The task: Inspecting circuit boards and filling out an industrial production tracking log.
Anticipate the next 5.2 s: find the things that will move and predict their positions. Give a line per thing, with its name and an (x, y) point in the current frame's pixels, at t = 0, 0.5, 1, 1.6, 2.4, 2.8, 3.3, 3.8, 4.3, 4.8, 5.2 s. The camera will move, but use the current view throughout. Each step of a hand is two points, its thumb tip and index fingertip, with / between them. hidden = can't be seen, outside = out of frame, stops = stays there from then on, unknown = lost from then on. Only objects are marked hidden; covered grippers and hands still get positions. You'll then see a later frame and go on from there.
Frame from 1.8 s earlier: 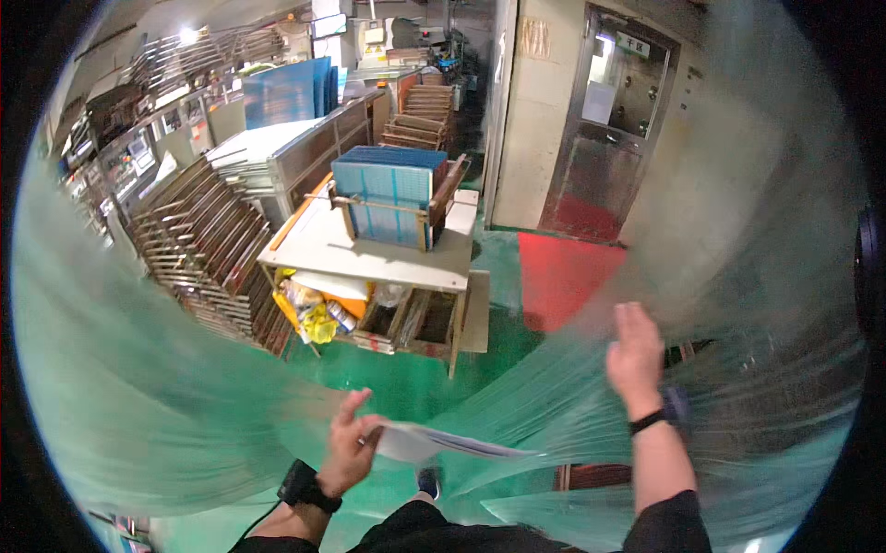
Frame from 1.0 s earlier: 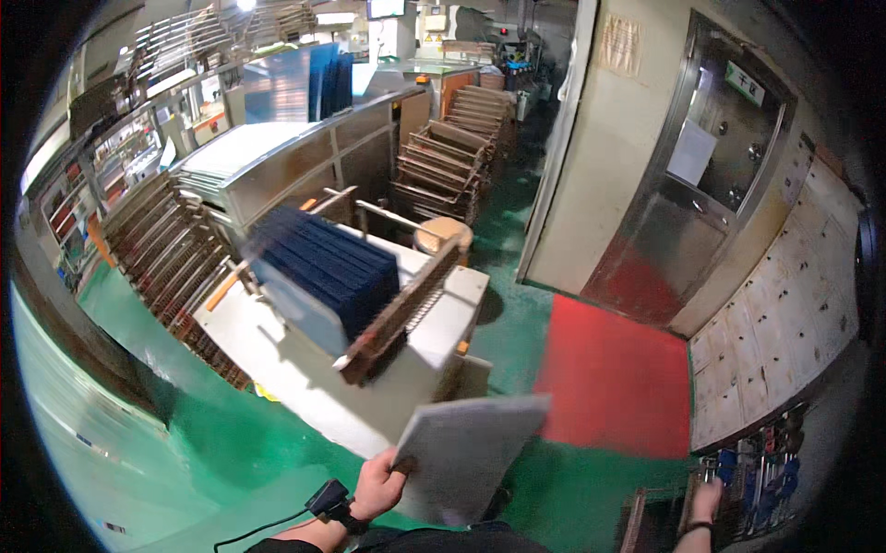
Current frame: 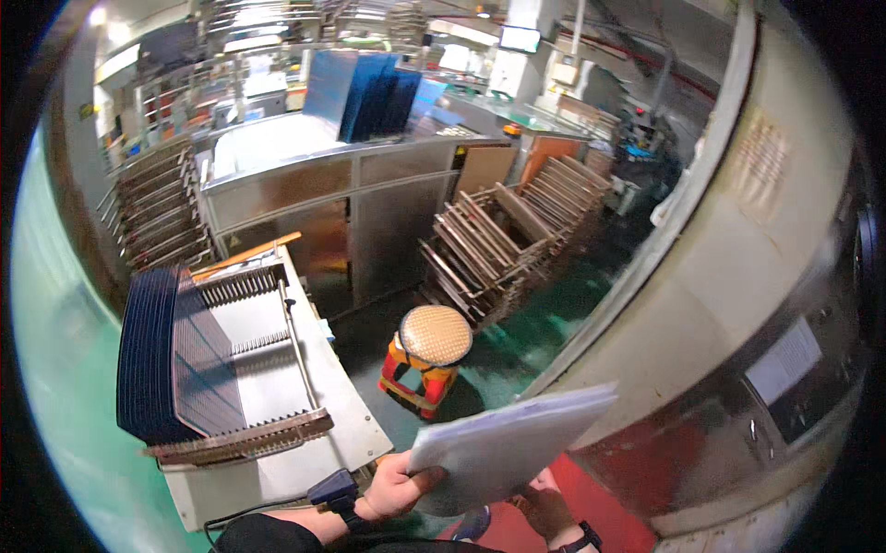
stack of white paper forms: (498, 449) (484, 402) (416, 340) (385, 251) (436, 291) (441, 298) (421, 299) (363, 310) (307, 294) (312, 297) (314, 293)
metal rack loaded with blue boards: (215, 362) (215, 362) (215, 362) (215, 362) (215, 362) (215, 362) (215, 362) (215, 362) (215, 362) (215, 362) (218, 387)
left hand: (436, 474)/(444, 462) (453, 445)/(450, 436) (383, 385)/(371, 372) (381, 299)/(390, 314) (431, 326)/(426, 331) (444, 339)/(440, 342) (420, 369)/(416, 372) (382, 413)/(379, 414) (415, 459)/(409, 467) (414, 433)/(413, 443) (338, 516)/(329, 502)
right hand: (545, 485)/(528, 464) (510, 405)/(499, 394) (468, 370)/(457, 370) (465, 281)/(444, 292) (473, 280)/(461, 283) (475, 290)/(465, 294) (458, 291)/(449, 293) (398, 306)/(389, 306) (307, 296)/(304, 299) (313, 292)/(312, 296) (303, 225)/(303, 231)

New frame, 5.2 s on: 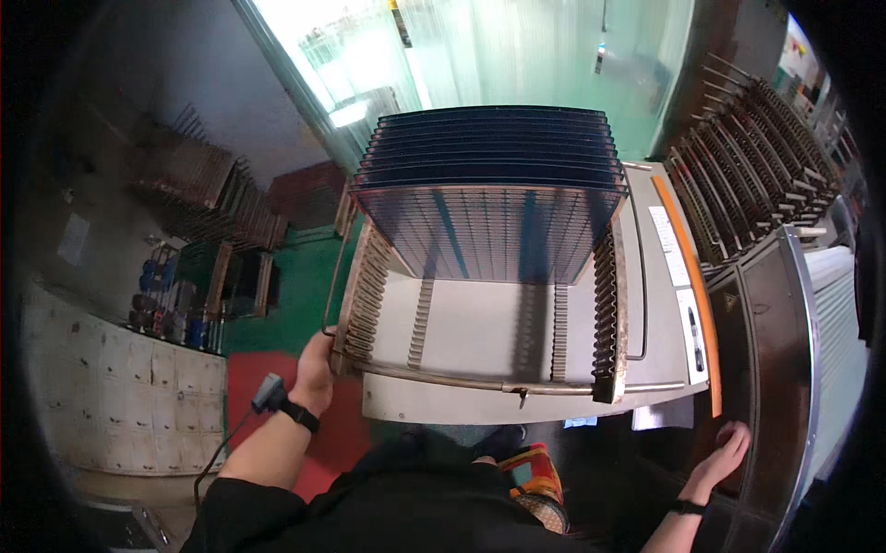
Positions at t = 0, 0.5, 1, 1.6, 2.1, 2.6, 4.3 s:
metal rack loaded with blue boards: (487, 256) (537, 262) (457, 277) (297, 242) (288, 193) (290, 169) hidden
left hand: (325, 328)/(350, 329) (358, 310)/(358, 299) (266, 327)/(264, 319) (201, 279)/(202, 274) (224, 230)/(224, 227) (250, 201)/(251, 203) unknown
right hand: (739, 427)/(732, 425) (659, 324)/(650, 321) (584, 296)/(573, 303) (324, 185)/(325, 189) (322, 146)/(324, 149) (321, 141)/(330, 143) (262, 432)/(265, 433)

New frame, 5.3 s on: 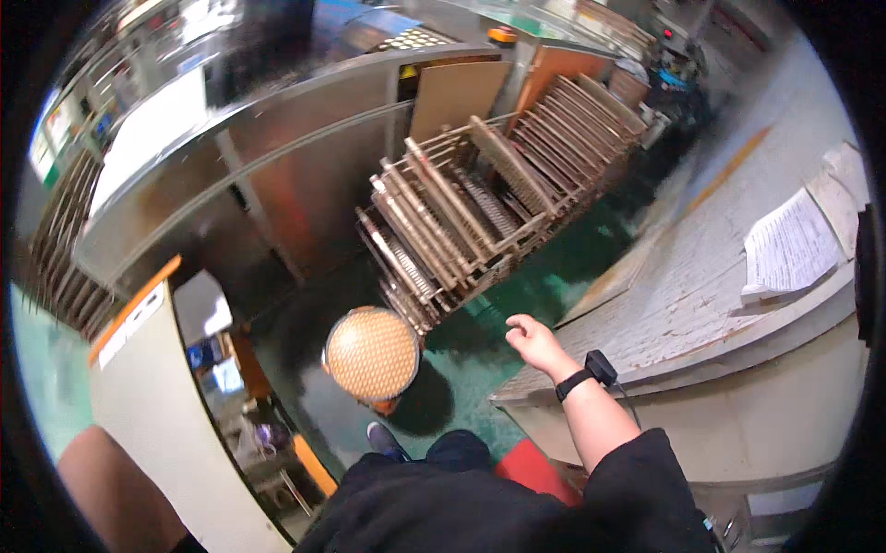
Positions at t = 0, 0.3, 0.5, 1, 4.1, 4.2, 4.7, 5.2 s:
slotted metal rack: (471, 187) (471, 187) (469, 200) (478, 191) (79, 300) (82, 311) (87, 322) (93, 348)
right hand: (507, 336)/(508, 320) (553, 233)/(563, 218) (537, 195)/(544, 184) (529, 174)/(533, 173) outside (191, 0)/outside (187, 4)/outside outside

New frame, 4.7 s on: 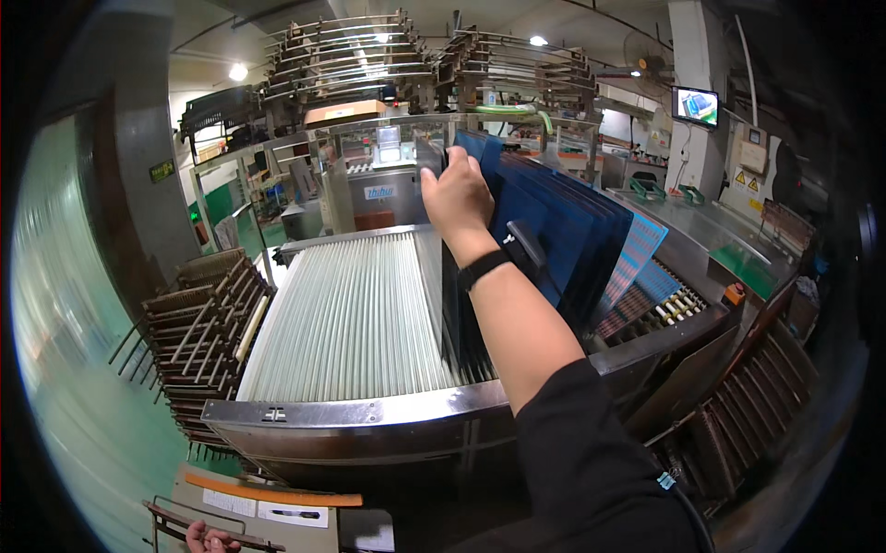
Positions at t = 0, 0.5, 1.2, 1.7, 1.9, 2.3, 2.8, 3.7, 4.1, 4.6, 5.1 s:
slotted metal rack: (208, 531) (206, 537) outside stops
bunch of blue circuit boards: (450, 256) (448, 255) (210, 348) (171, 472) (169, 499) (183, 517) (194, 528) (198, 530) (221, 524) (136, 477) (136, 509)
left hand: (210, 541)/(205, 523) (244, 531)/(243, 518) (198, 485)/(211, 456) outside unknown
right hand: (430, 170)/(452, 157) (478, 146)/(498, 148) (271, 126)/(262, 133) (203, 323)/(205, 335) (207, 366)/(212, 377) (221, 397)/(220, 404) (224, 411)/(224, 420) (216, 419)/(211, 430) (201, 382)/(198, 406) (159, 381)/(155, 364) (144, 408)/(141, 415)

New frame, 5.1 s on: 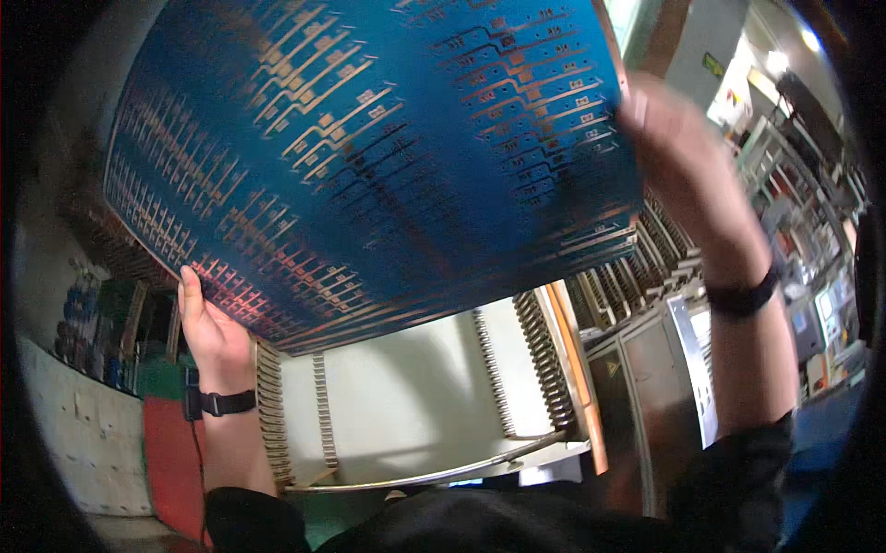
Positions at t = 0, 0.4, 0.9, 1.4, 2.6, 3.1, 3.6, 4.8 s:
bunch of blue circuit boards: (374, 159) (373, 181) (359, 173) (368, 181) (390, 188) (353, 196) (361, 200) (367, 205)
left hand: (182, 269)/(197, 245) (197, 257)/(220, 239) (179, 229)/(199, 217) (241, 231)/(239, 207) (234, 245)/(237, 235) (232, 235)/(243, 227) (237, 259)/(235, 235) (212, 264)/(197, 234)
right hand: (619, 104)/(586, 107) (616, 251)/(611, 162) (628, 216)/(629, 191) (552, 237)/(550, 229) (511, 229)/(510, 219) (536, 224)/(540, 205) (518, 234)/(523, 220) (497, 238)/(502, 227)

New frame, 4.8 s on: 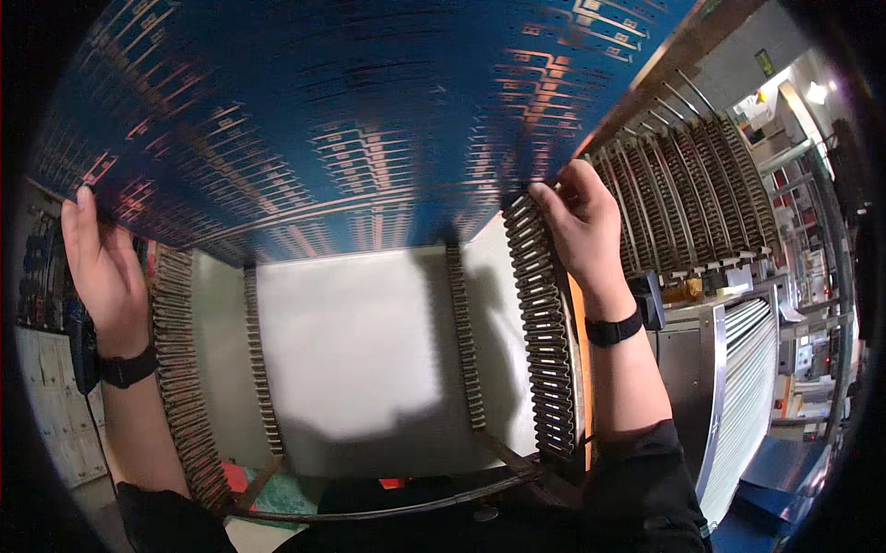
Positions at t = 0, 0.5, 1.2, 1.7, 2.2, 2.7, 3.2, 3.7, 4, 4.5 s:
slotted metal rack: (363, 359) (363, 359) (363, 359) (363, 359) (363, 359) (363, 359) (337, 343) (333, 308) (309, 311) (263, 320)
bunch of blue circuit boards: (346, 111) (313, 112) (264, 127) (341, 88) (228, 110) (292, 153) (301, 171) (273, 294) (304, 312) (170, 337)
left hand: (108, 223)/(84, 183) (98, 195)/(102, 165) (79, 192)/(94, 163) (77, 196)/(81, 185) (64, 193)/(74, 184) (48, 193)/(66, 153) (137, 242)/(128, 212) (87, 259)/(54, 224) (83, 274)/(51, 245) (94, 320)/(60, 288)
right hand: (538, 189)/(547, 175) (578, 187)/(596, 166) (584, 185)/(585, 173) (546, 186)/(553, 176) (600, 171)/(591, 177) (601, 136)/(586, 126) (533, 229)/(532, 230) (685, 307)/(652, 266) unknown

